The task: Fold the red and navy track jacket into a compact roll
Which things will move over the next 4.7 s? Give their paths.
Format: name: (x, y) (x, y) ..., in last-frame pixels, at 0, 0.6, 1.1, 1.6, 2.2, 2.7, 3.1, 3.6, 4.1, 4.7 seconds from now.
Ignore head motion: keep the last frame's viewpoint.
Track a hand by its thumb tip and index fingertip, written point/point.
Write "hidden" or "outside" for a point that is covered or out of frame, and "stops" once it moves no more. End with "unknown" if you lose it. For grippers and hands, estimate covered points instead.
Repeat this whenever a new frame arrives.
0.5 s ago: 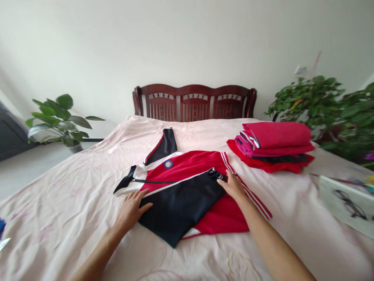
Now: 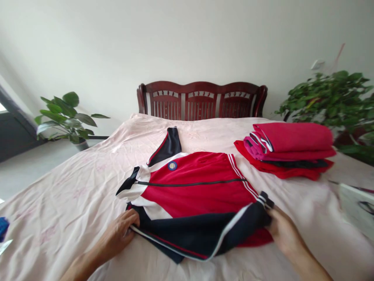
red and navy track jacket: (193, 195) (198, 197) (193, 198) (196, 197) (192, 191) (192, 186) (189, 186) (190, 186) (191, 186) (190, 182)
left hand: (129, 233)/(138, 230) (155, 206)/(156, 197) (86, 218)/(71, 205) (106, 258)/(131, 229) (118, 222)/(132, 211) (139, 186)/(144, 179) (121, 208)/(131, 195) (122, 211)/(132, 192) unknown
right hand: (264, 206)/(259, 198) (153, 221)/(150, 199) (266, 243)/(249, 228) (271, 235)/(261, 229) (262, 204)/(255, 202) (241, 184)/(239, 184) (232, 183)/(232, 183) (226, 182)/(223, 178) (198, 205)/(190, 193) (208, 201)/(196, 196)

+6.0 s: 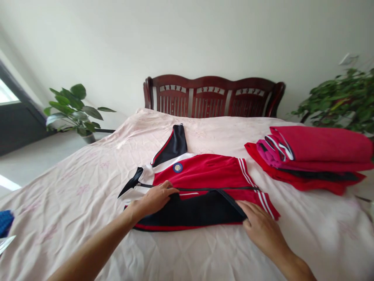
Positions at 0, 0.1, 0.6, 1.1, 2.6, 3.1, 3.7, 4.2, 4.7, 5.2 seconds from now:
left hand: (168, 197)/(179, 191) (169, 197)/(178, 192) (166, 185)/(165, 181) (159, 193)/(162, 187) (127, 224)/(138, 213) (126, 210)/(132, 207) (148, 217)/(148, 198) (152, 204)/(152, 205) (143, 224)/(145, 217) (156, 201)/(155, 203)
right hand: (250, 218)/(234, 200) (256, 213)/(242, 196) (255, 191)/(253, 186) (252, 193)/(252, 190) unknown

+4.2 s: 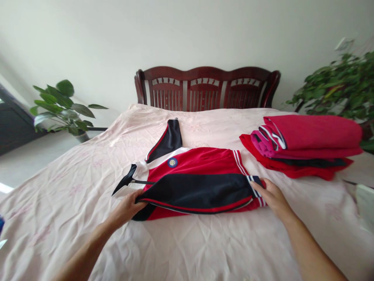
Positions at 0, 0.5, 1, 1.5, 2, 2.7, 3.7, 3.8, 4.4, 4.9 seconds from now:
left hand: (146, 200)/(147, 201) (137, 220)/(140, 213) (150, 197)/(150, 199) (156, 193)/(161, 185) (173, 200)/(174, 183) (161, 191)/(160, 178) unknown
right hand: (252, 180)/(252, 181) (252, 189)/(253, 190) (252, 189)/(255, 188) (241, 185)/(241, 176) (219, 193)/(219, 180) (218, 192)/(219, 180) (219, 194)/(219, 180) (220, 195)/(219, 181) stops

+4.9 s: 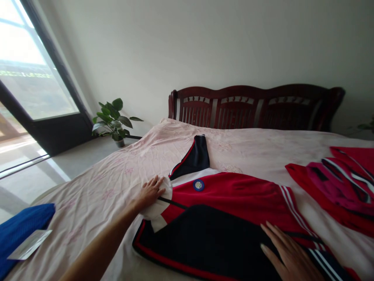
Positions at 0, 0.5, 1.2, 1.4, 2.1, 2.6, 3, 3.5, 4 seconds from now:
red and navy track jacket: (221, 221) (224, 223) (222, 221) (219, 220) (219, 218) (222, 213) stops
left hand: (163, 188)/(164, 178) (147, 205)/(143, 210) (182, 171)/(181, 168) (182, 168)/(178, 166) (185, 162)/(181, 164) (203, 189)/(210, 189) (198, 192)/(205, 193) (201, 164)/(202, 168) (191, 168)/(191, 165)
right hand: (266, 250)/(260, 229) (266, 247)/(259, 229) (263, 248)/(261, 226) (263, 248)/(260, 226) (260, 185)/(254, 180) (225, 165)/(222, 164) (207, 171)/(207, 165) (202, 175)/(198, 172) unknown

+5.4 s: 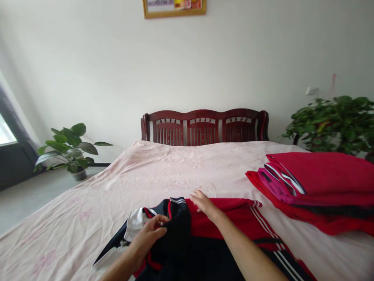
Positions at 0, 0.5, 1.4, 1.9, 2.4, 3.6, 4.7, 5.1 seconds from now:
red and navy track jacket: (199, 244) (195, 247) (205, 255) (198, 253) (200, 252) (199, 252) (200, 252) (198, 256)
left hand: (170, 228)/(170, 223) (150, 230)/(155, 207) (157, 218)/(164, 202) (152, 219)/(157, 224) (161, 233)/(165, 235) (162, 222)/(153, 228) (158, 211)/(158, 207) (175, 245)/(172, 239)
right hand: (189, 197)/(191, 191) (195, 181)/(196, 171) unknown

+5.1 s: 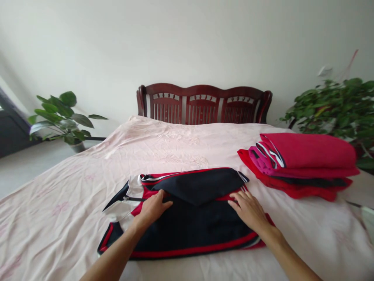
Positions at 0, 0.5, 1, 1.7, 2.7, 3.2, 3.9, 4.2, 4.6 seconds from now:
left hand: (169, 201)/(167, 197) (167, 206)/(167, 205) (163, 193)/(172, 188) (150, 192)/(158, 194) (136, 180)/(142, 173) (141, 179)/(141, 182) (165, 189)/(165, 178) (163, 190)/(162, 179) (182, 189)/(181, 180)
right hand: (230, 200)/(230, 199) (232, 200)/(234, 205) (250, 187)/(243, 181) (247, 184)/(241, 179) (216, 182)/(217, 173) (225, 174)/(225, 170) (228, 179)/(231, 170) (233, 176)/(235, 172) unknown

